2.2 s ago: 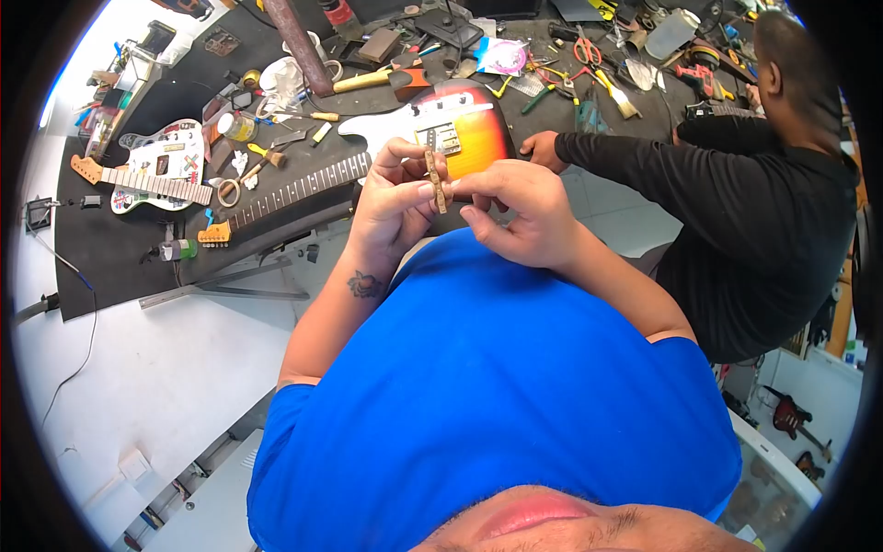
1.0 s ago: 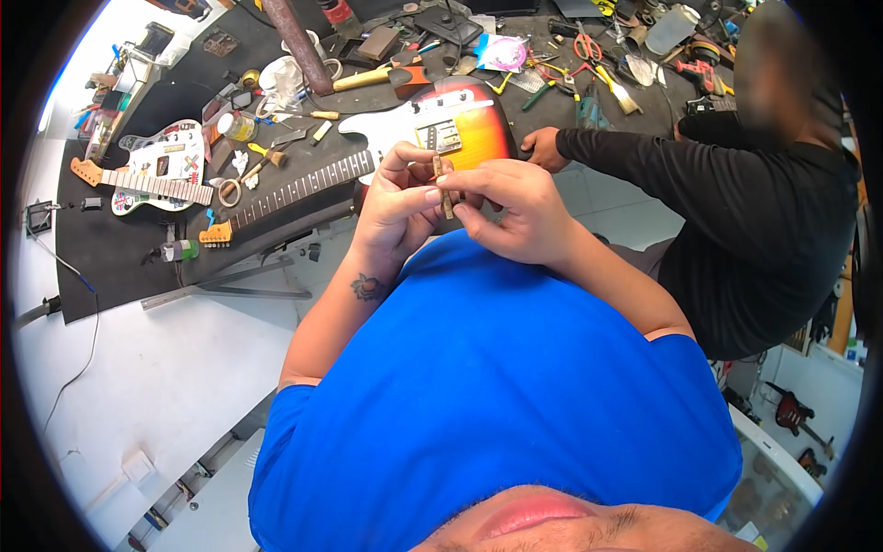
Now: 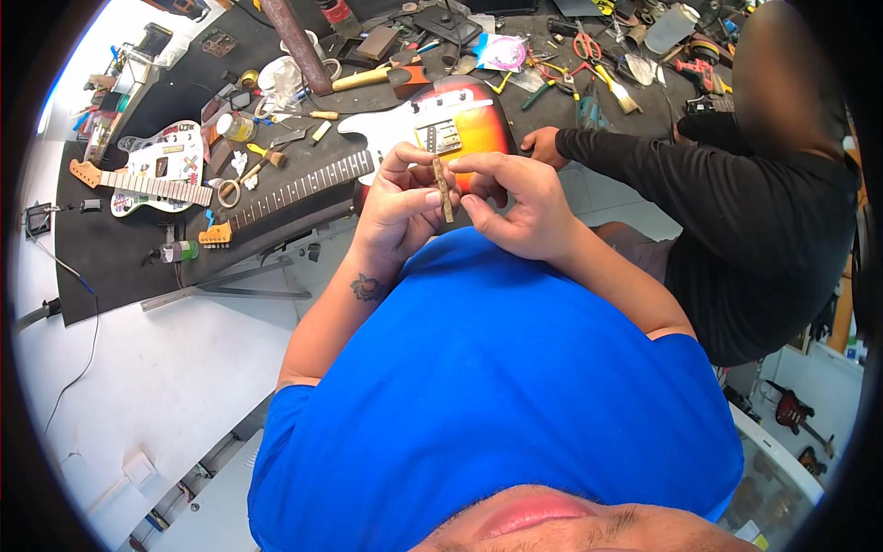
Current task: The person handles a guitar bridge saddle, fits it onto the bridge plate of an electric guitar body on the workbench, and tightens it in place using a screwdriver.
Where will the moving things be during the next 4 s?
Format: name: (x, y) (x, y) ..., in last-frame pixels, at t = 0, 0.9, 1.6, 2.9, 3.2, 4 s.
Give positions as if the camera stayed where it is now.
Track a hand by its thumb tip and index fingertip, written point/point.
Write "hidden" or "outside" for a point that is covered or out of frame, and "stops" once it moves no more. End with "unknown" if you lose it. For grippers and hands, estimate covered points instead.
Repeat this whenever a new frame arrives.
brass bridge saddle: (443, 190) (456, 197) (460, 196) (462, 190) stops
left hand: (434, 194)/(425, 156) (445, 204)/(442, 162) (451, 204)/(451, 157) (455, 195)/(452, 155) stops
right hand: (468, 203)/(456, 169) (467, 157)/(456, 159) (466, 162)/(457, 167) (471, 151)/(462, 161) (472, 152)/(462, 161) (467, 158)/(460, 160)

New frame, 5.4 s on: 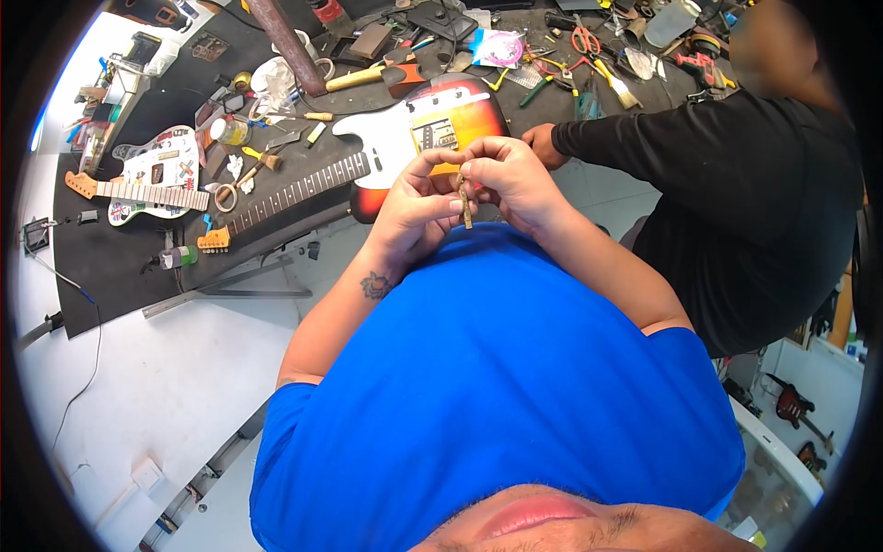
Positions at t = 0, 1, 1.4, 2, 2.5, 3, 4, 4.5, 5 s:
brass bridge saddle: (465, 201) (463, 217) (457, 224) (458, 226) (441, 202) (396, 136) (394, 153) stops
long saddle screw: hidden (499, 175) (485, 176) (484, 180) (469, 127) (467, 129) (465, 132) (476, 126) (482, 120)
left hand: (458, 203)/(459, 156) (455, 217)/(467, 168) (452, 221)/(465, 169) (452, 224)/(468, 172) (433, 197)/(431, 172) (399, 150)/(393, 139) (391, 157)/(387, 150) (402, 155)/(400, 154) (397, 163)/(398, 163)
right hand: (463, 162)/(462, 165) (477, 184)/(460, 175) (461, 189)/(452, 181) (460, 196)/(451, 192) (469, 128)/(466, 129) (409, 130)/(405, 131) (466, 134)/(467, 131) (474, 131)/(475, 128) (482, 124)/(483, 121)

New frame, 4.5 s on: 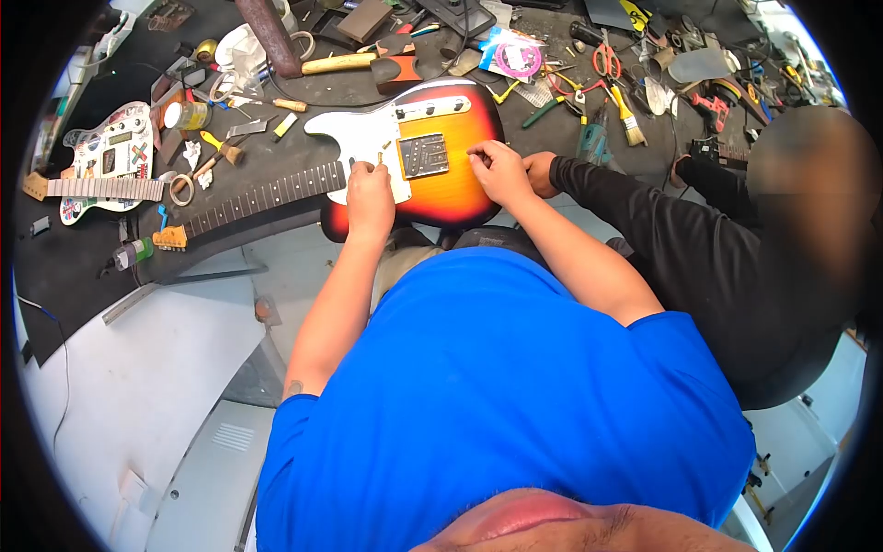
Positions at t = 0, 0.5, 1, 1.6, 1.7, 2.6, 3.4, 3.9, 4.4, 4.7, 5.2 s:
brass bridge saddle: (379, 161) (379, 161) (381, 176) hidden hidden hidden hidden hidden hidden hidden (397, 157)
yellow and black screwdriver: hidden hidden hidden hidden hidden hidden hidden hidden (228, 112) (257, 122) (392, 124)
left hand: (386, 175)/(383, 171) (379, 182)/(379, 181) (384, 183)/(385, 172) (356, 214)/(357, 207) (352, 216)/(353, 209) (362, 211)/(361, 205) (354, 217)/(358, 209) (345, 221)/(346, 214) (330, 224)/(330, 216) (334, 209)/(334, 203) (399, 166)/(388, 149)
right hand: (472, 158)/(472, 153) (481, 150)/(482, 145) (483, 109)/(485, 106) unknown

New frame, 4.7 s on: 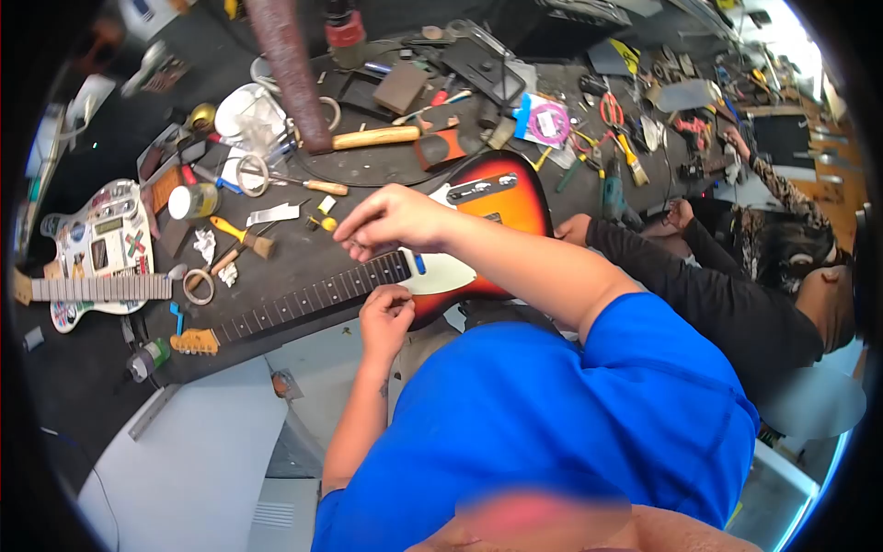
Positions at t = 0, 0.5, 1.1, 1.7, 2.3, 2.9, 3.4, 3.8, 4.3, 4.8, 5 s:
yellow and black screwdriver: (328, 224) (472, 216) (573, 218) stops
left hand: (410, 303)/(409, 296) (485, 258)/(472, 243) (485, 255)/(483, 246) (488, 250)/(475, 234) (490, 248)/(482, 229) (486, 245)/(488, 228) (492, 245)/(491, 227) stops
right hand: (354, 240)/(339, 238) (557, 179)/(546, 167) (539, 233)/(529, 232) stops

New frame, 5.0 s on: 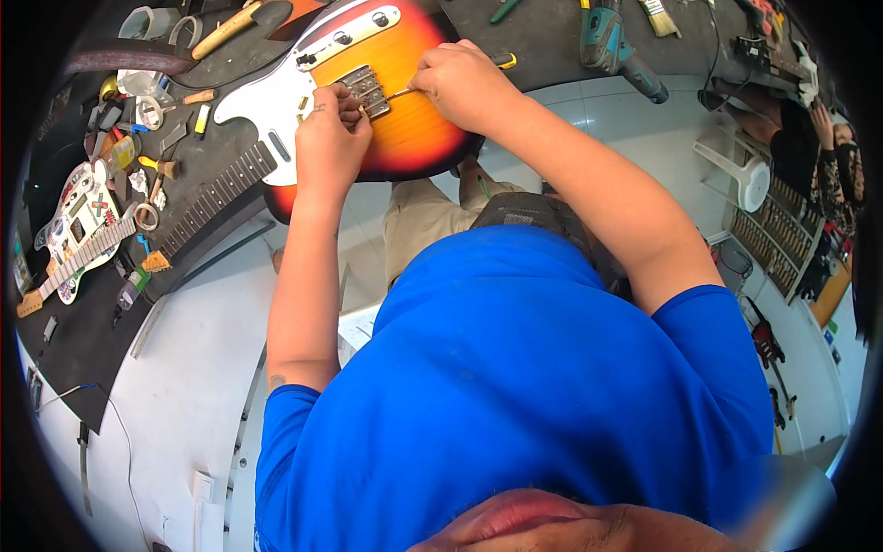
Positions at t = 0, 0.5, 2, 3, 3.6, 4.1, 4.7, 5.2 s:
long saddle screw: (400, 92) (399, 93) (398, 93) (398, 93) (396, 92) (377, 102) stops
yellow and black screwdriver: (504, 63) (504, 63) (504, 63) (504, 63) (504, 63) (503, 37) (512, 45) (464, 74)
left hand: (364, 117)/(344, 95) (362, 115)/(349, 95) (358, 112)/(346, 94) (357, 115)/(344, 97) (356, 115)/(344, 97) (355, 114)/(346, 99) (351, 118)/(345, 112) (371, 120)/(362, 114)
right hand: (431, 87)/(420, 88) (427, 87)/(418, 86) (432, 85)/(421, 86) (425, 85)/(408, 80) (417, 86)/(403, 78) (504, 40)/(495, 24) (535, 59)/(526, 41) (489, 77)/(477, 63)

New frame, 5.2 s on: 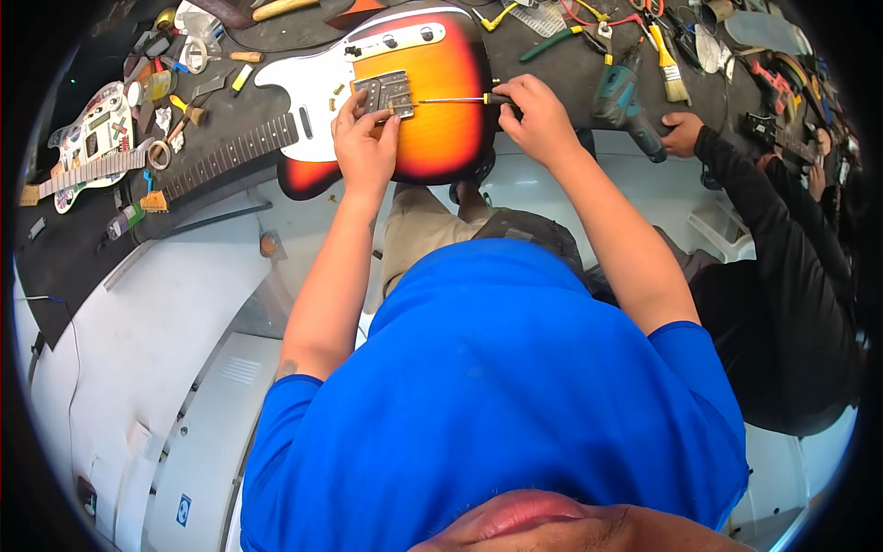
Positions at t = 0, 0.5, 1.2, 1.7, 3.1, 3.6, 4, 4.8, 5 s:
brass bridge saddle: (390, 109) (391, 110) (386, 108) (384, 105) (372, 101) (381, 95) (382, 107) stops
yellow and black screwdriver: (486, 99) (486, 99) (554, 59) (554, 59) (554, 59) (554, 59) (554, 59) hidden hidden
teal cordless drill: (620, 98) (620, 98) (620, 98) (621, 98) (633, 97) (646, 94) (542, 66) (494, 108) (494, 114)
left hand: (395, 121)/(388, 114) (395, 122)/(389, 113) (390, 110)/(385, 108) (387, 113)/(385, 107) (367, 100)/(360, 103) (381, 99)/(373, 79) (577, 154)/(576, 88) (529, 173)/(539, 140) (529, 177)/(536, 153)
right hand: (507, 107)/(499, 93) (507, 105)/(499, 91) (590, 72)/(611, 47) (626, 123)/(648, 88) (632, 98)/(609, 99) (638, 96)/(636, 101) (592, 217)/(577, 145) (594, 24)/(565, 35) (584, 34)/(551, 39)

